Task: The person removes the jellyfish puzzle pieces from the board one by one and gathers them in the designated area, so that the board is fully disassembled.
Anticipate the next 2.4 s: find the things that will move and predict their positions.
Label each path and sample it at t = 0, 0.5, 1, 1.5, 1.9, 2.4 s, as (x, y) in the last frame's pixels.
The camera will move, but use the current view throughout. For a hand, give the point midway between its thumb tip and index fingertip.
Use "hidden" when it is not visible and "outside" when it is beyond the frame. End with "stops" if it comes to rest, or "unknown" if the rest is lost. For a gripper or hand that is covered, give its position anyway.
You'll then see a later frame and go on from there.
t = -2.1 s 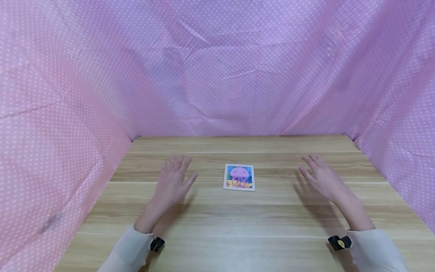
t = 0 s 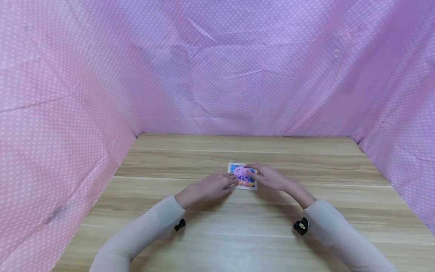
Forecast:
right hand: (245, 170) (237, 168) (232, 169) (232, 171) (234, 171) (232, 168)

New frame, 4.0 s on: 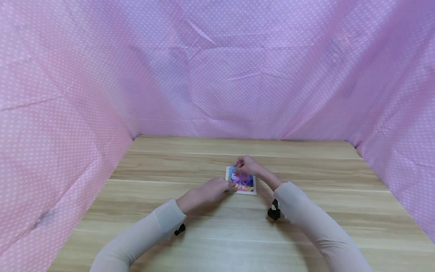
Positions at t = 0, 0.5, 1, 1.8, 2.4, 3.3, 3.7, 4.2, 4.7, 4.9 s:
blue corner puzzle piece with pink patch: (233, 170) (238, 167) (250, 164) (262, 170) (263, 172) (263, 172) (263, 172) hidden hidden hidden
right hand: (233, 171) (238, 166) (251, 164) (263, 169) (264, 166) (247, 166) (242, 168) (241, 170) (238, 172) (237, 173)

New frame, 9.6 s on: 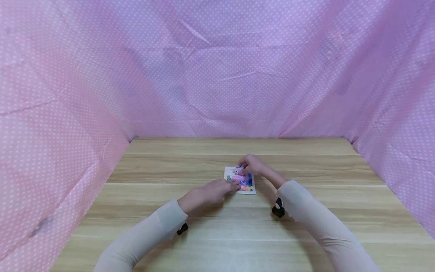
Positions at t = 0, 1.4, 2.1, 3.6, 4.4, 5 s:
pink jellyfish face puzzle piece: (239, 171) (272, 168) (275, 171) stops
right hand: (238, 172) (274, 166) (277, 170) (271, 161) (256, 165) (244, 169)

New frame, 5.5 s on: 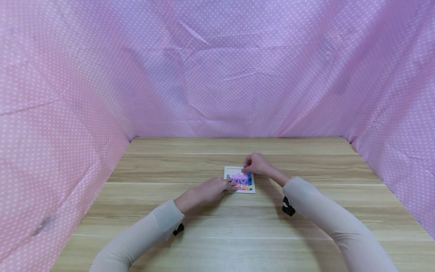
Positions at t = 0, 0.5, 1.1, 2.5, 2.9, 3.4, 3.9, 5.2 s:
blue and pink corner puzzle piece: (248, 174) (248, 173) (248, 173) (258, 164) (268, 163) (277, 164) (286, 168) (288, 172)
right hand: (242, 171) (243, 172) (246, 175) (257, 162) (269, 159) (279, 161) (288, 166) (279, 164)

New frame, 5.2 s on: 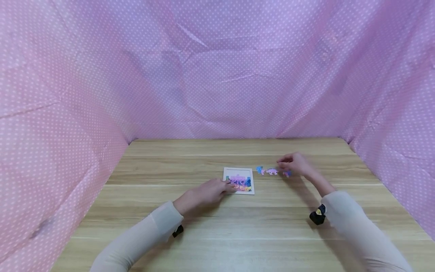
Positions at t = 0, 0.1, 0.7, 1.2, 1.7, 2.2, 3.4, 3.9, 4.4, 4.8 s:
pink and dark blue edge puzzle piece: (247, 181) (247, 181) (247, 181) (247, 181) (246, 181) (245, 180) (246, 179) (254, 177) (265, 177) (280, 180)
right hand: (278, 164) (274, 165) (252, 175) (246, 180) (243, 184) (242, 184) (246, 179) (254, 175) (267, 176) (282, 178)

